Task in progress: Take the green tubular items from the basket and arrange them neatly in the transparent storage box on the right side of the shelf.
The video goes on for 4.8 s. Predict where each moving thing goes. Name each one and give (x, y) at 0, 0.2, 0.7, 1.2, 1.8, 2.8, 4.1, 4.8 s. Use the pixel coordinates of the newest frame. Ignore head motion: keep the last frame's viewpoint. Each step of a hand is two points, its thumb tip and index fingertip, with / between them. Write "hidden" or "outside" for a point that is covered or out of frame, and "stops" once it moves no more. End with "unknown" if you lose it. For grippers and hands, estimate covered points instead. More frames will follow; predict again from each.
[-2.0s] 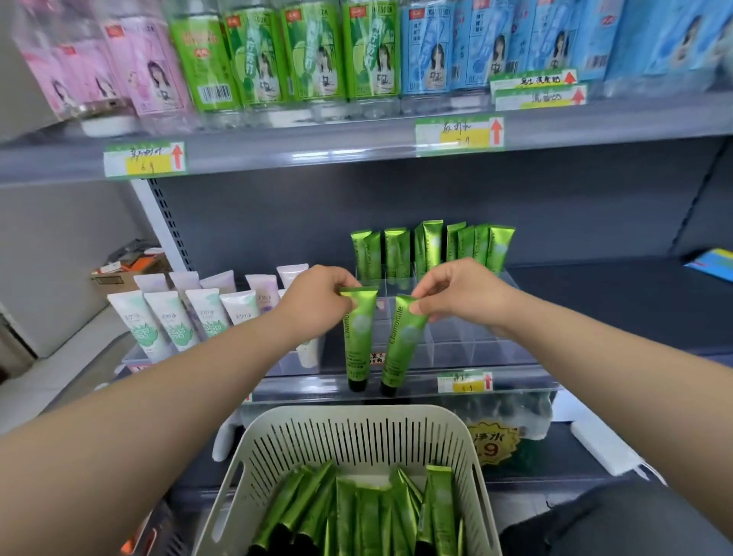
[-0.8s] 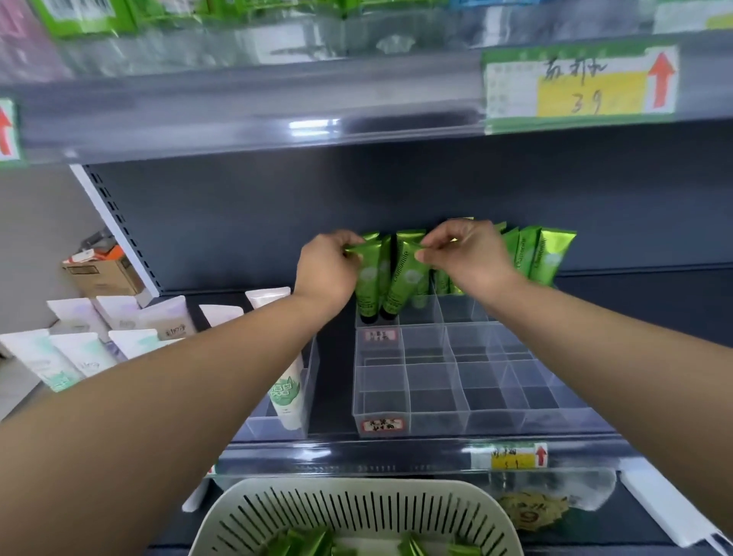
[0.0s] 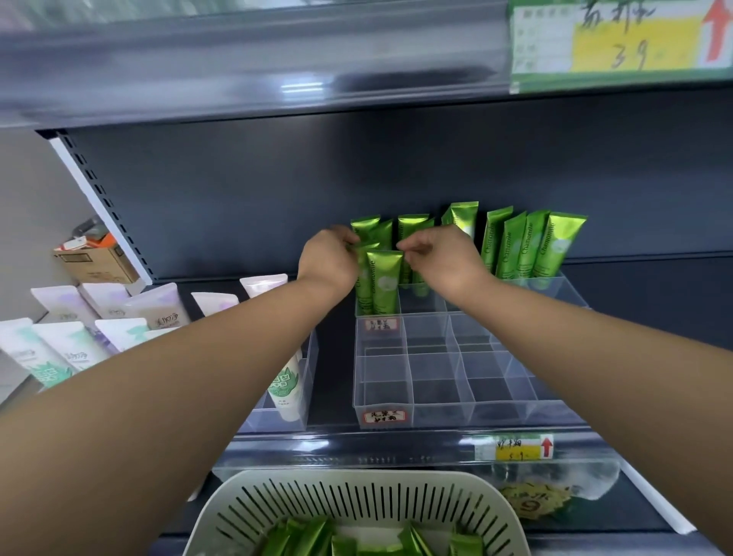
left hand: (346, 248)/(357, 241) (341, 251)/(345, 237) (347, 293)/(345, 253) (343, 390)/(331, 302) outside/(293, 471) outside/(300, 541) (323, 536)/(316, 520) (311, 549)/(313, 537)
right hand: (410, 250)/(397, 246) (414, 249)/(398, 243) (379, 292)/(382, 241) (365, 395)/(375, 288) outside/(363, 465) outside/(374, 525) outside/(369, 540) outside

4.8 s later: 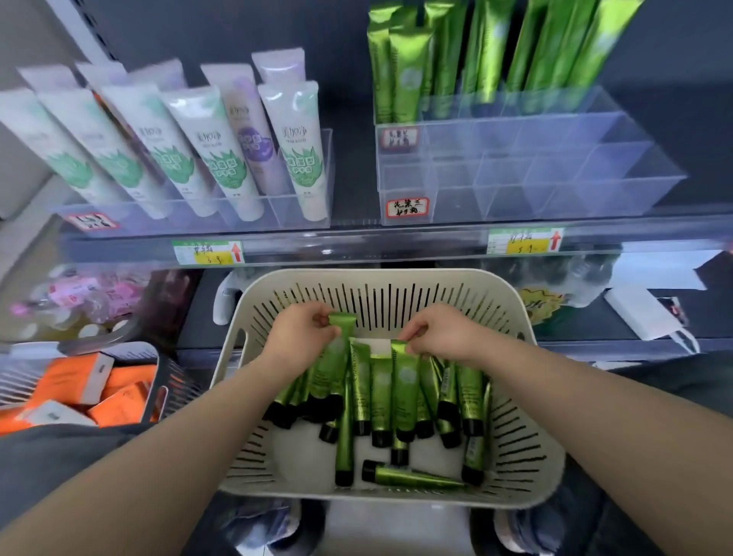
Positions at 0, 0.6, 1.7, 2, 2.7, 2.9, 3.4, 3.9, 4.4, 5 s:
green tube with black cap: (330, 358) (390, 313) (502, 121) (504, 66) (465, 16) (459, 25) (443, 62) (439, 74) stops
green tube with black cap: (404, 390) (449, 331) (590, 132) (578, 83) (517, 7) (507, 8) (474, 60) (467, 73) stops
left hand: (339, 329)/(340, 321) (390, 268)/(388, 255) (488, 58)/(502, 37) (486, 14)/outside outside outside (437, 24)/(442, 10) (422, 32)/(437, 28) (434, 22)/outside (448, 56)/outside
right hand: (405, 350)/(397, 340) (451, 277)/(443, 269) (595, 46)/(599, 29) (591, 9)/outside outside outside (488, 14)/(477, 9) (484, 27)/(468, 25) (486, 15)/outside (469, 58)/outside

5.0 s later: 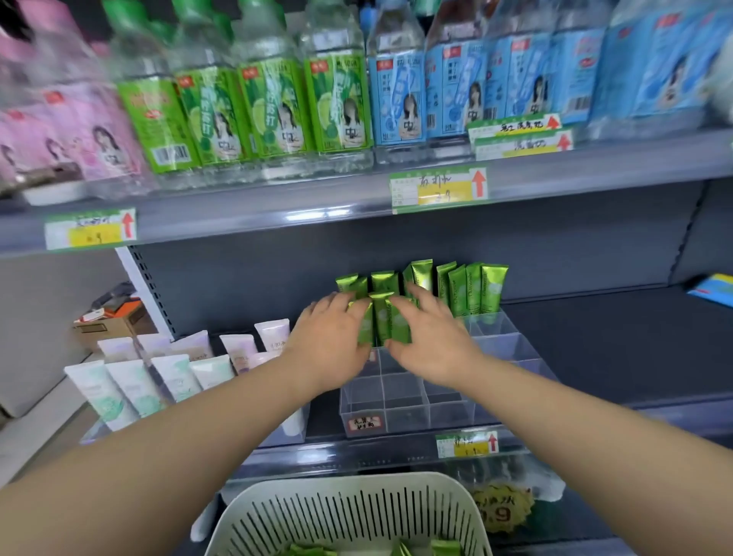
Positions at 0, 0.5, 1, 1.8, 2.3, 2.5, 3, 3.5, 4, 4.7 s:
left hand: (371, 337)/(371, 290) (348, 417)/(340, 344) (327, 535)/(318, 455) outside outside/(343, 555) outside/(345, 548) outside outside outside outside
right hand: (384, 338)/(388, 289) (364, 432)/(371, 356) (352, 545)/(358, 452) outside outside/(357, 552) outside outside outside outside outside

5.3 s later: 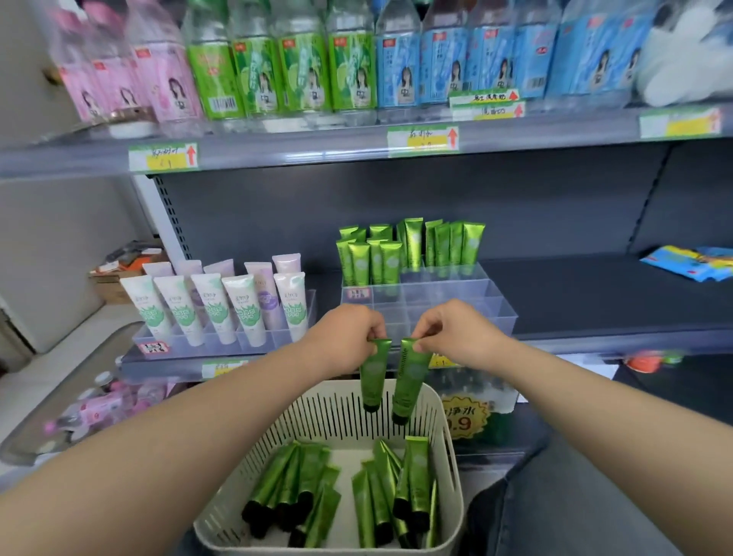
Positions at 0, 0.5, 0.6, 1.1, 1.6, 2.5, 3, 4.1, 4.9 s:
green tube with black cap: (373, 375) (409, 295) (412, 284) (413, 249) (412, 242) (407, 260) stops
green tube with black cap: (410, 381) (443, 294) (445, 284) (440, 250) (430, 246) (421, 261) stops
left hand: (371, 344)/(382, 341) (405, 269)/(413, 262) (408, 258)/(415, 251) (407, 229)/(413, 222) (407, 226)/(411, 220) (401, 241)/(412, 234) (397, 250)/(398, 232) (359, 348)/(350, 300) (322, 435)/(319, 400)
right hand: (410, 346)/(412, 346) (447, 265)/(448, 263) (449, 257)/(451, 255) (446, 229)/(445, 228) (436, 229)/(434, 228) (435, 238)/(423, 235) (424, 252)/(418, 231) (369, 346)/(377, 292) (354, 449)/(357, 398)

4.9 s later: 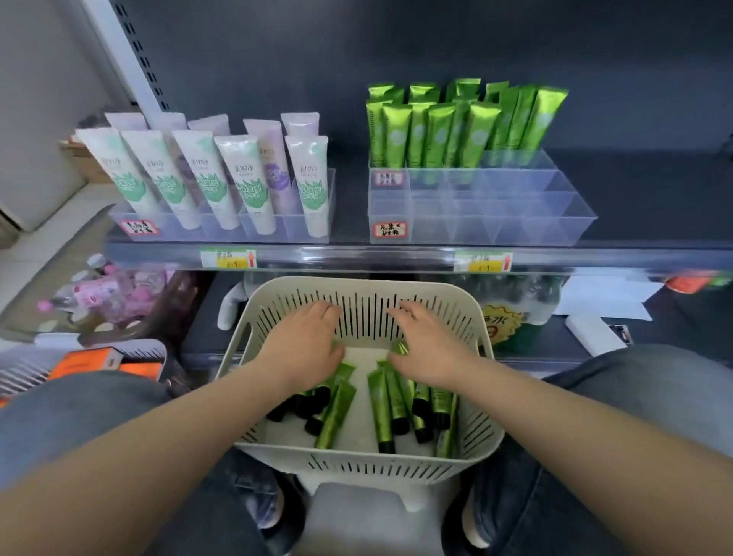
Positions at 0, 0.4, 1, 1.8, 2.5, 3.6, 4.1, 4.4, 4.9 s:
green tube with black cap: (326, 372) (326, 372) (326, 372) (328, 382) (327, 397) (403, 310) (487, 207) (530, 142) (538, 95)
green tube with black cap: (380, 409) (380, 409) (380, 409) (380, 414) (384, 411) (449, 322) (537, 222) (574, 148) (567, 105)
left hand: (347, 337)/(342, 299) (338, 348)/(333, 337) (332, 352)/(329, 340) (344, 370)/(333, 341) (340, 366)/(336, 355) (399, 268)/(412, 265) (480, 161)/(496, 158) (521, 97)/(535, 95) (539, 52)/(553, 52)
right hand: (383, 354)/(386, 300) (379, 370)/(380, 338) (377, 382)/(374, 360) (380, 388)/(372, 374) (385, 375)/(373, 368) (444, 290)/(446, 281) (536, 188)/(540, 179) (577, 116)/(588, 103) (575, 79)/(580, 70)

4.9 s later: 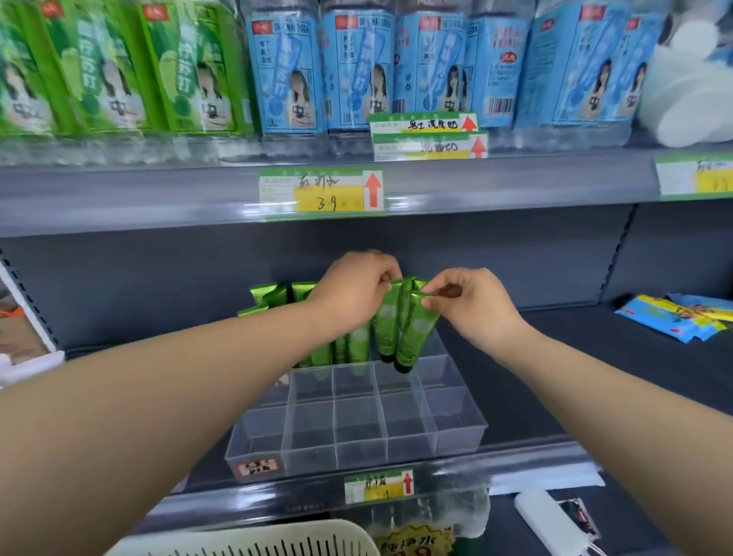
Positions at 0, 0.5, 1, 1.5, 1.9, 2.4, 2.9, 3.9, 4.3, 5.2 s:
green tube with black cap: (387, 321) (381, 317) (378, 331) (374, 331) (374, 331) (374, 331) (374, 331) (374, 331) (374, 331) hidden
green tube with black cap: (416, 330) (403, 322) (399, 332) (400, 327) (400, 327) (400, 327) (400, 327) (400, 327) (400, 327) hidden
left hand: (384, 278)/(398, 275) (379, 283)/(394, 279) (373, 298)/(389, 293) (362, 304)/(384, 286) (367, 330)/(379, 290) (322, 399)/(330, 326) (229, 533)/(229, 421) outside outside outside
right hand: (422, 300)/(421, 296) (408, 297)/(404, 296) (407, 305)/(394, 301) (412, 305)/(400, 284) (381, 337)/(397, 288) (327, 389)/(353, 313) (238, 552)/(279, 429) outside outside outside

